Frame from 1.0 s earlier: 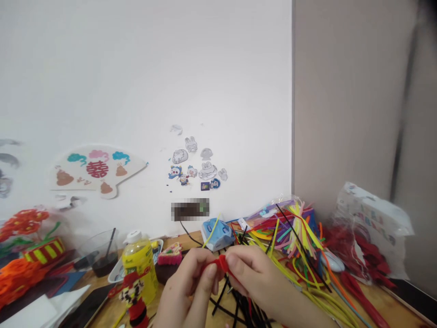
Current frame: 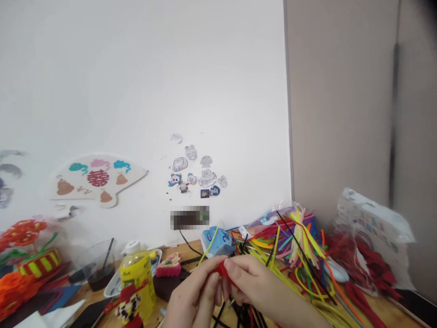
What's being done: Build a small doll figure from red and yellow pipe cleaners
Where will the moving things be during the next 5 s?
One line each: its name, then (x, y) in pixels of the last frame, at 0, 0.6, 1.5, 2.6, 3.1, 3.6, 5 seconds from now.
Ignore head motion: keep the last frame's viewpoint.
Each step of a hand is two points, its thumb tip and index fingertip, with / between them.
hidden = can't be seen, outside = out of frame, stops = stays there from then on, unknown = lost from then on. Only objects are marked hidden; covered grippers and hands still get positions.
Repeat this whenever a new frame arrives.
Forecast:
red pipe cleaner piece: (223, 270) (213, 263) (226, 272) (224, 268) (226, 276) (219, 264) (225, 276)
left hand: (218, 275)/(225, 261) (208, 268)/(214, 256) (220, 271)/(227, 268) (221, 270)/(227, 276) (223, 275)/(227, 290) (215, 265)/(219, 273) (224, 274)/(221, 290)
right hand: (224, 259)/(227, 293) (224, 282)/(229, 292) (226, 272)/(220, 268) (227, 270)/(221, 272) (225, 262)/(224, 273) (224, 270)/(217, 259) (230, 258)/(233, 268)

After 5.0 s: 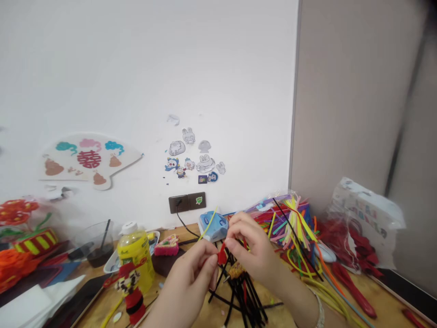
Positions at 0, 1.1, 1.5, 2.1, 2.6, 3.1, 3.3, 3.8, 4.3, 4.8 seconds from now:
red pipe cleaner piece: (222, 256) (210, 245) (219, 258) (209, 243) (217, 250) (215, 247) (214, 247) (210, 238) (224, 265) (210, 239)
left hand: (221, 254)/(218, 268) (211, 241)/(209, 250) (218, 256)/(216, 270) (212, 239)/(208, 250) (217, 243)/(214, 255) (215, 246)/(215, 256) (215, 252)/(220, 259) (204, 244)/(209, 250) (214, 264)/(221, 277) (204, 242)/(210, 249)
right hand: (228, 240)/(230, 249) (228, 249)/(229, 254) (225, 246)/(225, 250) (217, 248)/(220, 265) (219, 240)/(219, 263) (217, 243)/(224, 267) (220, 238)/(226, 262) (213, 253)/(216, 264) (224, 252)/(228, 259) (216, 252)/(218, 262)

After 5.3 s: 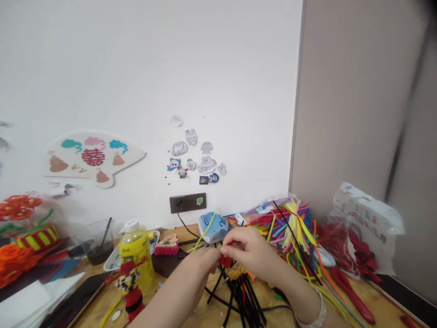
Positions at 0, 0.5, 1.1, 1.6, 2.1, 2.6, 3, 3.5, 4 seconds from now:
red pipe cleaner piece: (225, 261) (214, 237) (231, 260) (214, 240) (222, 252) (226, 248) (228, 245) (225, 257) (230, 254)
left hand: (216, 263)/(221, 275) (208, 241)/(212, 251) (223, 260)/(224, 275) (207, 244)/(208, 252) (218, 256)/(217, 261) (222, 253)/(225, 261) (221, 249)/(221, 260) (215, 255)/(218, 267) (220, 254)/(220, 267)

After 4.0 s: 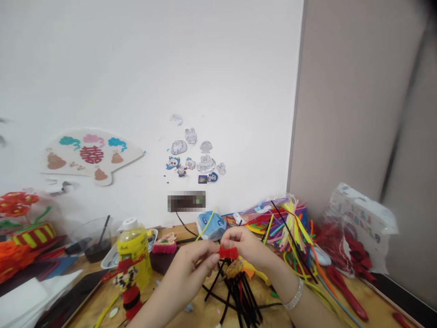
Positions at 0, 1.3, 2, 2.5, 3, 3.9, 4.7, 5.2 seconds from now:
red pipe cleaner piece: (228, 252) (211, 246) (215, 236) (217, 244) (219, 253) (215, 251) (216, 248) (217, 247)
left hand: (218, 252)/(218, 265) (202, 252)/(206, 260) (207, 241)/(209, 250) (206, 250)/(207, 263) (215, 253)/(219, 257) (218, 242)/(213, 257) (218, 246)/(215, 259) (214, 246)/(214, 260)
right hand: (220, 242)/(222, 250) (213, 255)/(212, 261) (211, 246)/(209, 254) (214, 249)/(216, 256) (214, 243)/(218, 247) (214, 251)/(214, 254) (219, 250)/(215, 251) (215, 250)/(216, 250)

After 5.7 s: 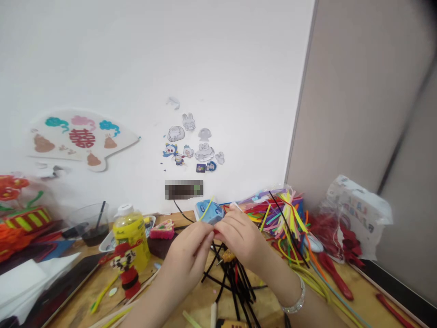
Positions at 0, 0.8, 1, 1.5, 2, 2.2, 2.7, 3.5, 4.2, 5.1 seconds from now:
red pipe cleaner piece: (216, 232) (219, 233) (219, 233) (219, 223) (220, 226) (217, 226) (216, 226) (213, 230) (204, 227) (99, 295)
left hand: (211, 236)/(217, 241) (214, 235)/(218, 242) (218, 233)/(221, 238) (215, 229)/(216, 226) (218, 231)/(220, 227) (216, 233)/(220, 231) (216, 234)/(220, 241) (217, 233)/(217, 249) (200, 229)/(206, 226) (98, 297)/(106, 288)
right hand: (216, 234)/(215, 238) (219, 235)/(216, 242) (219, 232)/(215, 234) (220, 229)/(218, 221) (220, 229)/(214, 224) (217, 232)/(210, 223) (219, 229)/(209, 224) (218, 232)/(209, 224) (211, 231)/(208, 223) (228, 220)/(222, 216)

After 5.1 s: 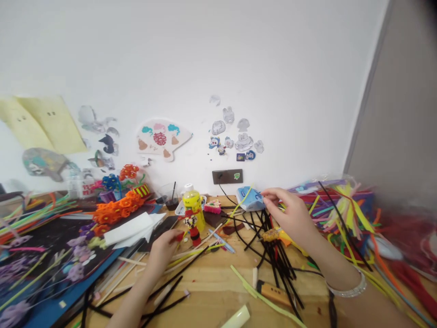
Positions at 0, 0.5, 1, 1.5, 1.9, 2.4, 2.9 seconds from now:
red pipe cleaner piece: (180, 237) (185, 233) (185, 234) (186, 234) (186, 235) (214, 255) (241, 259)
left hand: (179, 237)/(182, 234) (184, 237)/(187, 237) (186, 236)/(191, 234) (186, 237)/(190, 235) (185, 237)/(186, 235) (204, 261)/(213, 257) (238, 263)/(239, 250)
right hand: (266, 200)/(261, 196) (264, 202)/(259, 198) (265, 202)/(259, 199) (264, 202)/(258, 201) (266, 202)/(260, 200) (219, 247)/(214, 250) (240, 257)/(238, 256)

